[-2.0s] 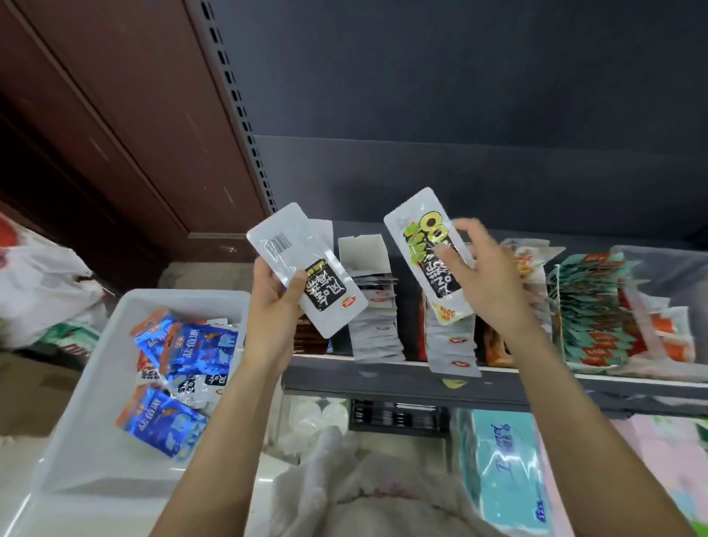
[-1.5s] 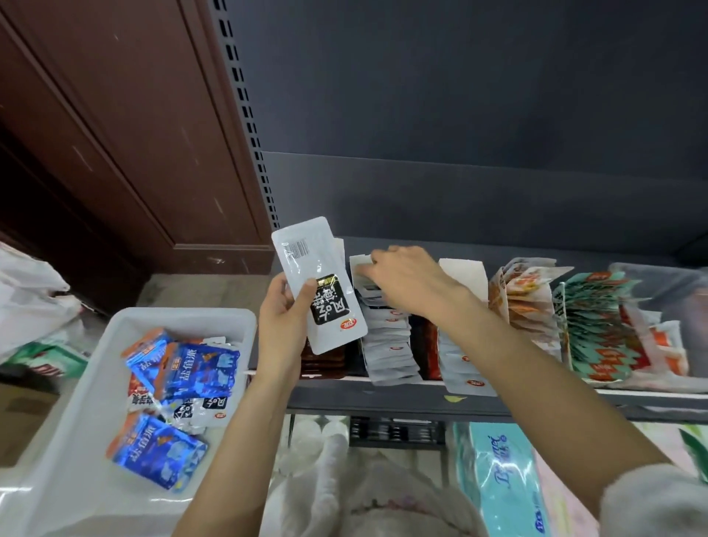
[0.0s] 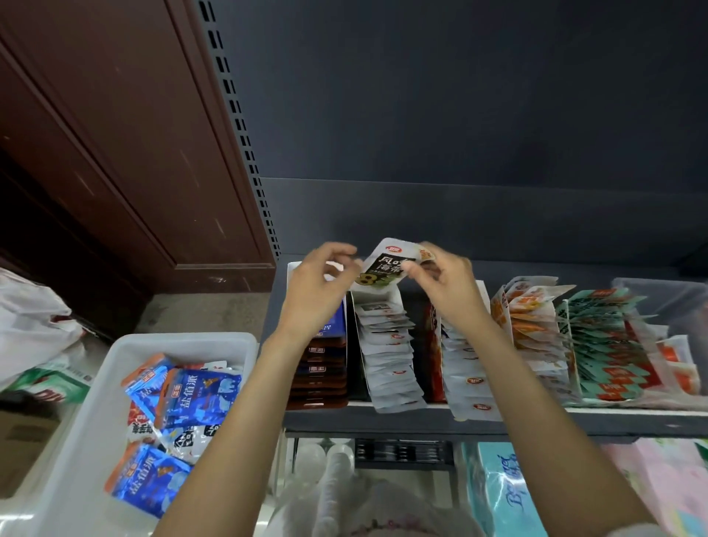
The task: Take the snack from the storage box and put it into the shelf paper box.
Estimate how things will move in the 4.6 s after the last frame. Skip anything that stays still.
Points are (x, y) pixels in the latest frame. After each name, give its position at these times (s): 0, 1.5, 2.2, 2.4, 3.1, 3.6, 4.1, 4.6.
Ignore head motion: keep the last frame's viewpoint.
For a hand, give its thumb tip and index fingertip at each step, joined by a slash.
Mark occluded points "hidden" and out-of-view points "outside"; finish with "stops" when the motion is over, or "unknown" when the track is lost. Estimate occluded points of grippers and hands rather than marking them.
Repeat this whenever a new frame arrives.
blue snack pouch with orange top: (147, 384) (147, 384) (163, 368) (133, 373) (165, 323) (308, 316) (317, 323) hidden
blue snack pouch with orange top: (199, 399) (199, 399) (184, 393) (195, 378) (312, 365) (399, 345) (313, 288) (288, 322)
left hand: (356, 257)/(359, 252) (143, 456)/(141, 448) (155, 381)/(160, 380) (127, 373)/(128, 370) (152, 318)/(160, 304) (301, 308)/(301, 301) (289, 334)/(294, 325) (214, 353)/(228, 351)
right hand: (405, 260)/(402, 251) (188, 453)/(174, 436) (195, 390)/(209, 375) (200, 380)/(210, 384) (331, 371)/(338, 354) (413, 351)/(421, 346) (335, 281)/(333, 273) (259, 345)/(250, 338)

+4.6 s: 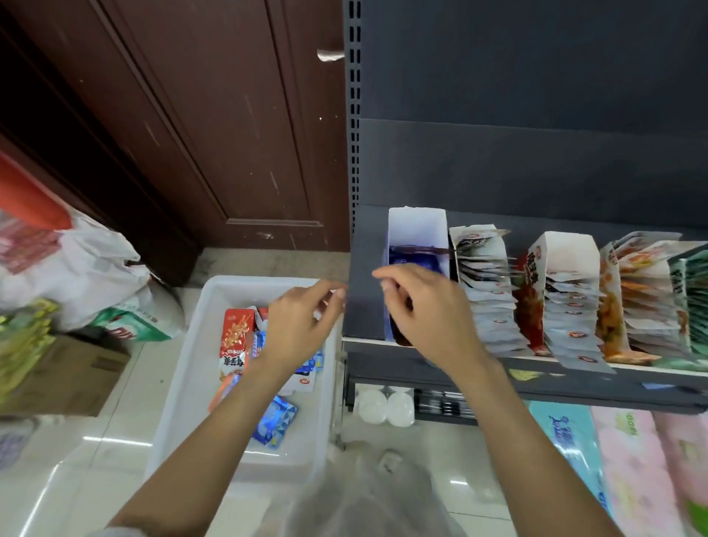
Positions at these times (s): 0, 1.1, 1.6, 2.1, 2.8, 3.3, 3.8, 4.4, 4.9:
blue snack pouch with orange top: (271, 419) (260, 407) (201, 349) (304, 266) (419, 262) (425, 267) hidden hidden hidden
blue snack pouch with orange top: (308, 361) (273, 362) (301, 363) (430, 328) (535, 263) (425, 217) (414, 255) hidden hidden
left hand: (338, 288)/(343, 288) (233, 394)/(234, 390) (193, 344)/(189, 347) (289, 242)/(278, 236) (417, 254)/(421, 249) (413, 281)/(417, 260) (399, 273)/(405, 270) (256, 363)/(242, 351) (264, 374)/(262, 368)
right hand: (391, 280)/(377, 274) (267, 350)/(275, 339) (304, 347)/(306, 328) (451, 312)/(449, 297) (572, 275)/(593, 256) (450, 193)/(450, 187) (447, 251)/(436, 239) (275, 365)/(256, 352) (271, 381)/(285, 352)

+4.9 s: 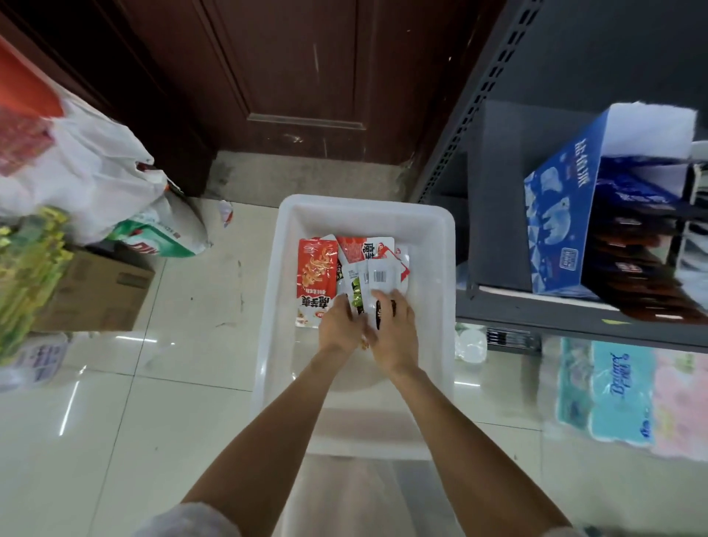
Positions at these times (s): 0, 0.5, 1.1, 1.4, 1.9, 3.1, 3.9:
white kelp snack packet: (354, 288) (318, 286) (517, 252) outside outside hidden hidden
white kelp snack packet: (383, 288) (410, 317) outside outside outside outside hidden
left hand: (356, 315)/(352, 308) (293, 286)/(304, 281) (502, 303)/(484, 232) (707, 228)/outside outside outside (366, 295)/(355, 271)
right hand: (363, 324)/(376, 291) (420, 341)/(423, 313) outside outside outside outside (462, 297)/(433, 285)

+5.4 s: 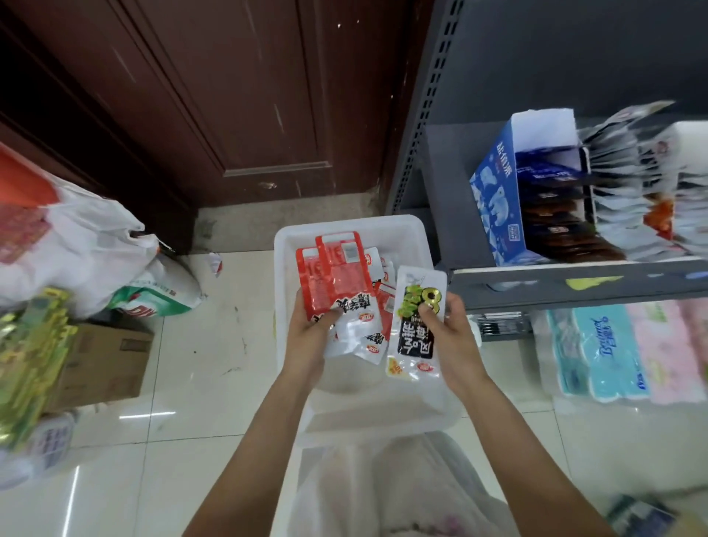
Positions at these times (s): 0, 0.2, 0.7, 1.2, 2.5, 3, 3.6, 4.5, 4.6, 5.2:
white kelp snack packet: (416, 323) (439, 318) (706, 211) outside hidden hidden hidden hidden hidden hidden
red and white konjac snack packet: (316, 290) (337, 279) (486, 174) (545, 141) (667, 178) outside outside hidden hidden hidden
red and white konjac snack packet: (351, 286) (377, 275) (548, 183) (603, 156) outside outside outside hidden hidden hidden
left hand: (340, 310)/(329, 280) (364, 302)/(350, 267) (514, 201)/(484, 161) (576, 168)/(544, 132) (673, 174)/(661, 170) outside outside outside (665, 211)/(653, 219) (345, 296)/(322, 266)
right hand: (419, 307)/(425, 298) (435, 311)/(451, 287) outside outside outside outside outside outside outside (379, 323)/(372, 296)

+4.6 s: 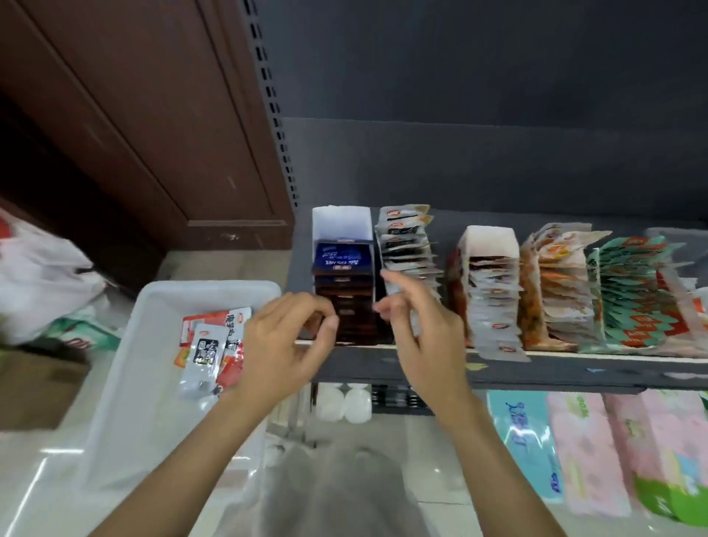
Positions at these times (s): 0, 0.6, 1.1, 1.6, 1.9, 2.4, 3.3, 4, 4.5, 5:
red and white konjac snack packet: (230, 374) (230, 374) (230, 374) (206, 393) (202, 380) (187, 358) (497, 304) (493, 235) hidden hidden
red and white konjac snack packet: (216, 322) (216, 322) (216, 322) (216, 333) (163, 313) (150, 297) (376, 247) (428, 205) (383, 198) (442, 224)
white kelp snack packet: (204, 359) (204, 359) (204, 359) (200, 359) (151, 365) (137, 362) (362, 335) (420, 285) (414, 275) (442, 271)
left hand: (329, 309)/(330, 315) (189, 354)/(177, 323) (211, 368)/(203, 325) (200, 357)/(198, 343) (158, 353)/(160, 341) (146, 328)/(157, 322) (353, 291)/(360, 287) (410, 248)/(410, 245) (401, 240)/(393, 234) (444, 271)/(426, 260)
right hand: (396, 296)/(383, 271) (210, 384)/(216, 357) (224, 382)/(241, 344) (223, 369)/(234, 357) (219, 370)/(230, 337) (208, 345)/(205, 328) (516, 307)/(566, 281) (515, 219)/(512, 213) (479, 271)/(468, 239) (418, 270)/(446, 238)

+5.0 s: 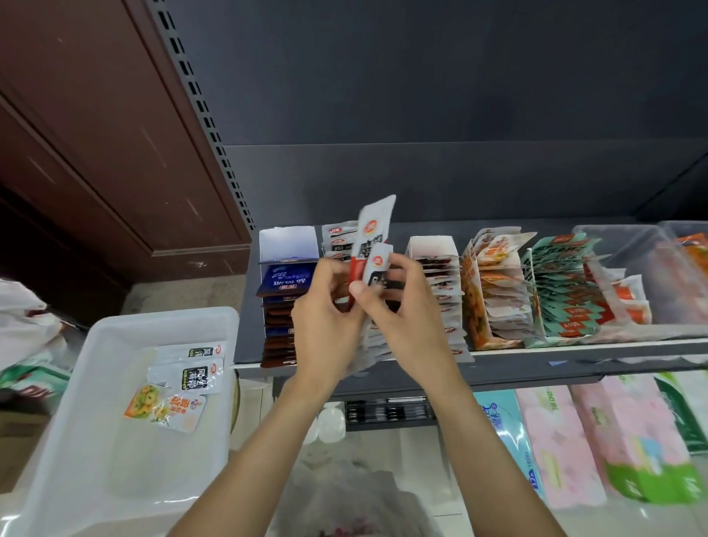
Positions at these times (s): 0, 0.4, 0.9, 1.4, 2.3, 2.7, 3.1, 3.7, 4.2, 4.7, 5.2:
red and white konjac snack packet: (371, 238) (417, 249) (427, 293) (445, 211) (449, 243) hidden hidden hidden hidden hidden hidden
white kelp snack packet: (375, 282) (397, 319) (460, 351) (516, 330) (480, 288) (381, 182) (365, 199) (342, 241) hidden hidden hidden
left hand: (379, 282)/(359, 273) (401, 299)/(407, 269) (423, 259)/(406, 232) (444, 202)/(436, 189) (439, 270)/(444, 259) (339, 184)/(339, 183) (333, 224)/(328, 226) (297, 243)/(305, 228) (135, 362)/(135, 347) (157, 400)/(160, 368) (159, 415)/(164, 386)
right hand: (350, 283)/(380, 250) (402, 285)/(398, 258) (434, 300)/(438, 285) (518, 289)/(520, 282) (497, 269)/(500, 255) (417, 181)/(402, 162) (394, 180)/(380, 163) (354, 227)/(337, 220) (192, 359)/(178, 352) (183, 376)/(186, 351) (182, 387)/(200, 340)

